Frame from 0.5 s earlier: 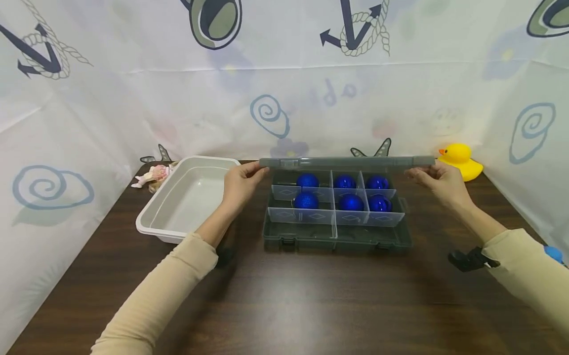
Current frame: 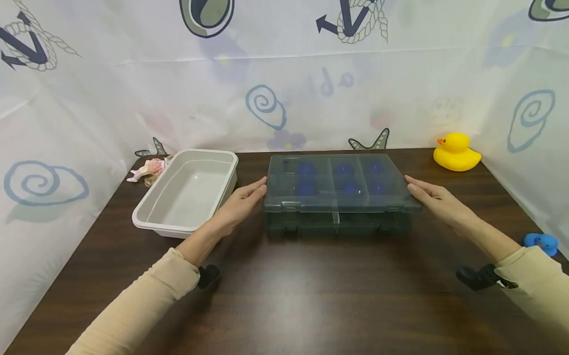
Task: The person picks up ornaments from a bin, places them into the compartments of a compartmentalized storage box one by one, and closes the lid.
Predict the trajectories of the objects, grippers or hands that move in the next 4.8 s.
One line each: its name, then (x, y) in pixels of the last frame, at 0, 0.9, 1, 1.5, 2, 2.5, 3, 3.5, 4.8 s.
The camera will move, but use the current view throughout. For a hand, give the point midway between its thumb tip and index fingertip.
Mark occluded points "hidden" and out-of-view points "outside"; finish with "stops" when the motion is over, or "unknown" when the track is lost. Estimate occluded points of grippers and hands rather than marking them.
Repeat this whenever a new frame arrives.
left hand: (259, 184) (272, 193) stops
right hand: (399, 183) (393, 185) (393, 185) (396, 179) (310, 227) (295, 231) (294, 230) (290, 230) (312, 236)

